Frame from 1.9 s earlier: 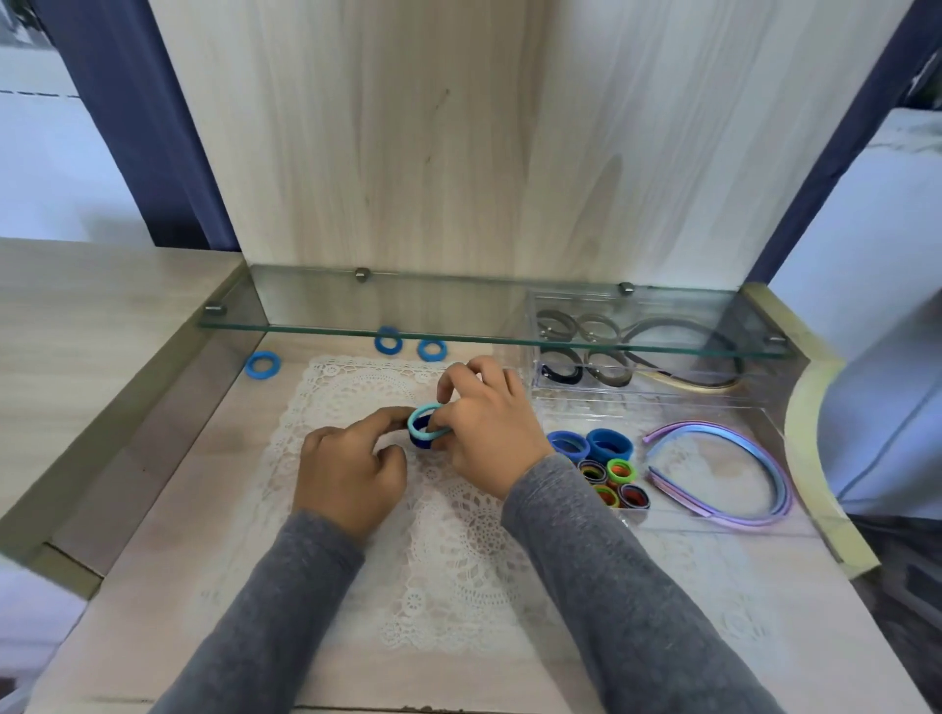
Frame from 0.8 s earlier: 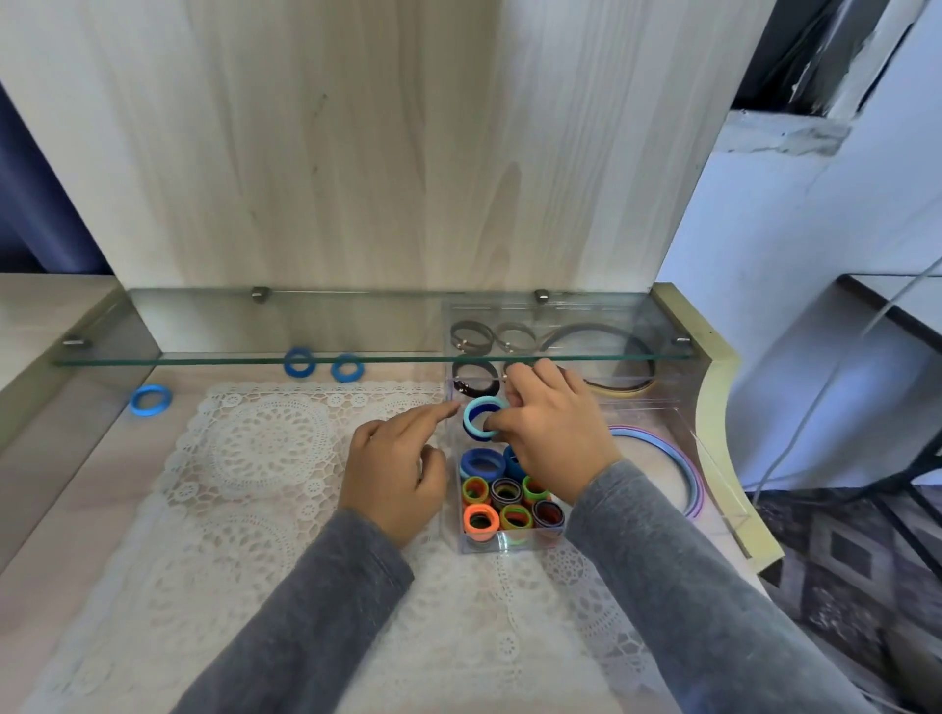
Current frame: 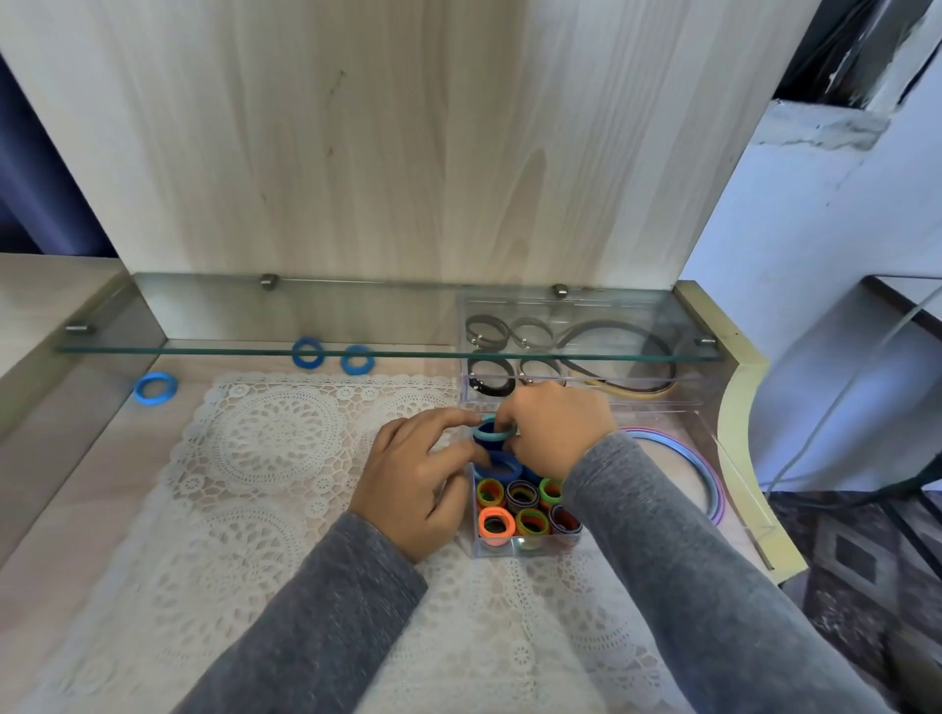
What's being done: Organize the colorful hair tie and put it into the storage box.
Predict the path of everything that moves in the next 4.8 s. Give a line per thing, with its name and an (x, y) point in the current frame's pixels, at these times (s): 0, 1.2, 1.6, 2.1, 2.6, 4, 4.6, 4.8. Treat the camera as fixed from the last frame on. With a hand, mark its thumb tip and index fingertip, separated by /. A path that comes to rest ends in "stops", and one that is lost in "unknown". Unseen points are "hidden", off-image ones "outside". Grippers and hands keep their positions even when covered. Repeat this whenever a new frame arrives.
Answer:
left hand: (455, 471)/(481, 465) (443, 465)/(473, 446) (434, 462)/(452, 451) (440, 467)/(462, 449) (445, 471)/(474, 454) (446, 472)/(474, 462) (455, 482)/(482, 476) (455, 481)/(483, 473)
right hand: (505, 421)/(491, 410) (536, 403)/(516, 406) (526, 424)/(521, 401) (534, 421)/(517, 413) (518, 459)/(495, 460) (510, 456)/(491, 459) (506, 436)/(488, 431) (505, 442)/(488, 442)

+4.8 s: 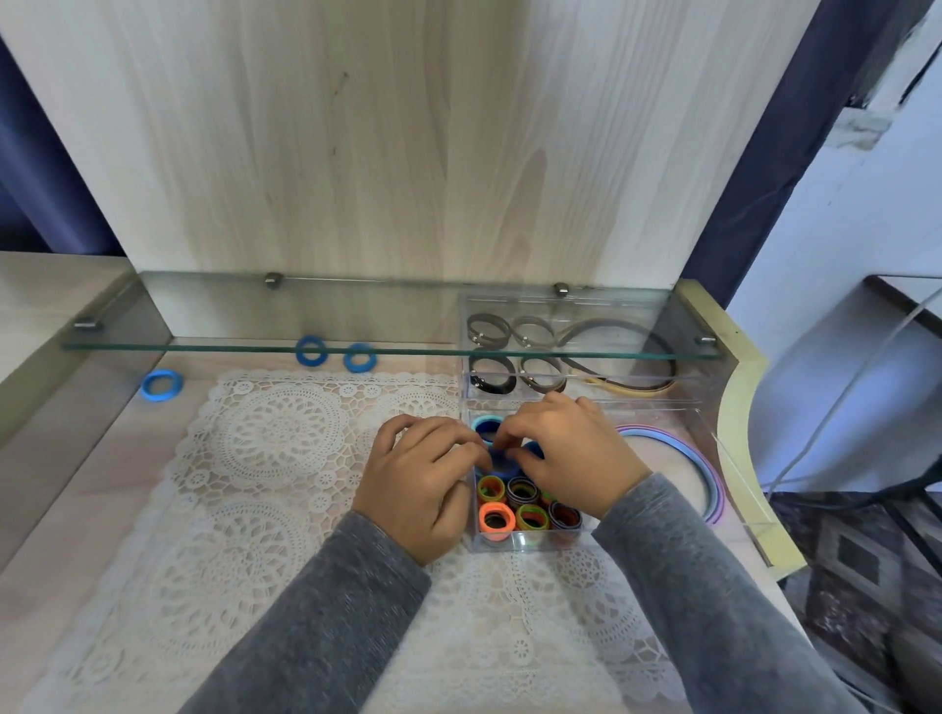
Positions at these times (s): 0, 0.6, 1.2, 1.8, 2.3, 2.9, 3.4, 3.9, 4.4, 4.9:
blue hair tie: (162, 386) (162, 386) (162, 386) (162, 386) (172, 383) (278, 405) stops
blue hair tie: (359, 359) (359, 359) (359, 359) (359, 359) (354, 356) (312, 371) (272, 401) stops
darker blue hair tie: (311, 352) (311, 352) (311, 352) (311, 352) (311, 352) (311, 352) (311, 352) (310, 352) (301, 367) (276, 396)
left hand: (456, 477)/(483, 470) (442, 463)/(471, 467) (318, 438)/(319, 402) (229, 418)/(178, 383) (181, 402)/(166, 391) (250, 415)/(263, 410) (230, 408)/(227, 370) stops
right hand: (505, 439)/(489, 439) (489, 467)/(479, 466) (412, 420)/(400, 407) (304, 414)/(351, 363) (341, 365)/(366, 356) (333, 380)/(323, 377) (302, 402)/(287, 394) (306, 366)/(310, 356) (317, 377)/(308, 373) (303, 403)/(288, 395)

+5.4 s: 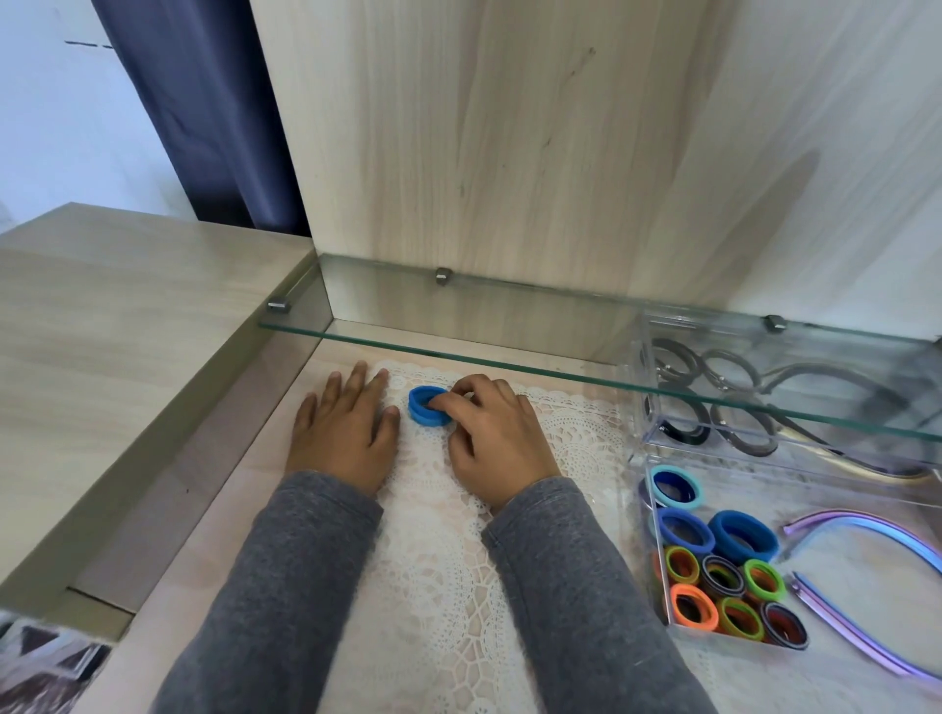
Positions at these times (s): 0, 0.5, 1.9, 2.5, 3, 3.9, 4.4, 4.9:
blue hair tie: (430, 411) (443, 417) (514, 481) (760, 500) (769, 497) (769, 513) (753, 512) (753, 512)
blue hair tie: (430, 405) (443, 413) (514, 471) (760, 489) (772, 489) (770, 505) (754, 505) (754, 505)
darker blue hair tie: (430, 399) (443, 405) (515, 460) (760, 475) (772, 479) (769, 498) (754, 499) (754, 499)
left hand: (387, 402)/(380, 358) (388, 404)/(381, 361) (473, 506)/(495, 450) (677, 516)/(743, 477) (709, 501)/(748, 470) (710, 543)/(742, 532) (705, 521)/(730, 508) (650, 493)/(671, 480)
right hand: (459, 429)/(435, 400) (465, 434)/(450, 411) (524, 486)/(506, 455) (778, 501)/(745, 480) (794, 532)/(777, 510) (795, 513)/(762, 484) (831, 514)/(796, 489) (799, 509)/(785, 471)

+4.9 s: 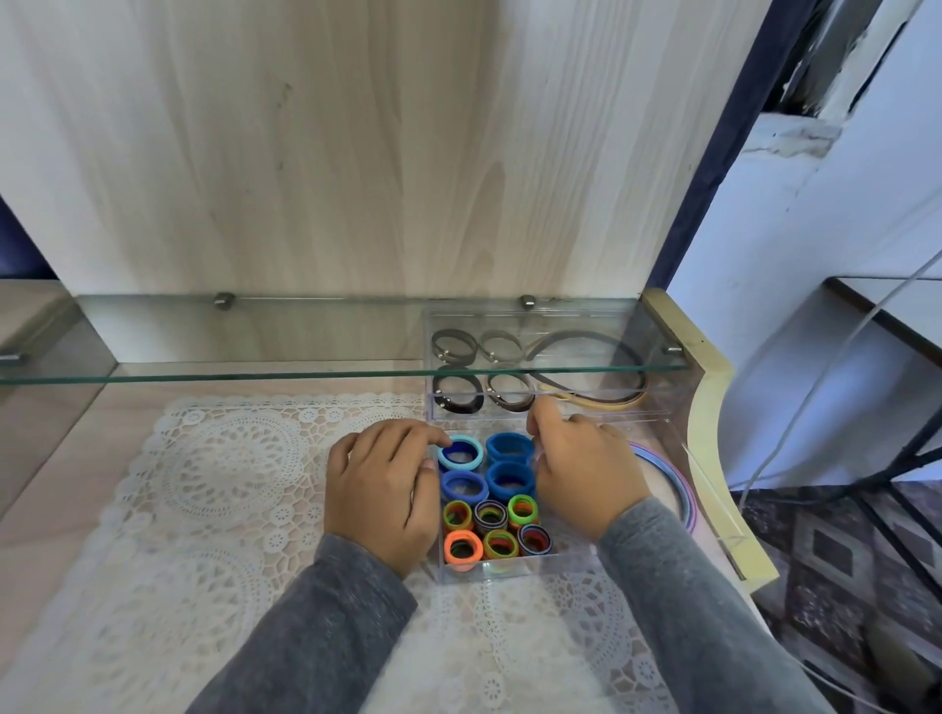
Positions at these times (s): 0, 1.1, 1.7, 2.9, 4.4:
left hand: (421, 461)/(444, 446) (417, 469)/(439, 450) (411, 482)/(436, 461) (427, 546)/(458, 522) (470, 559)/(429, 464)
right hand: (547, 445)/(535, 418) (552, 471)/(532, 462) (543, 478)/(528, 475) (551, 502)/(536, 498) (631, 545)/(691, 466)

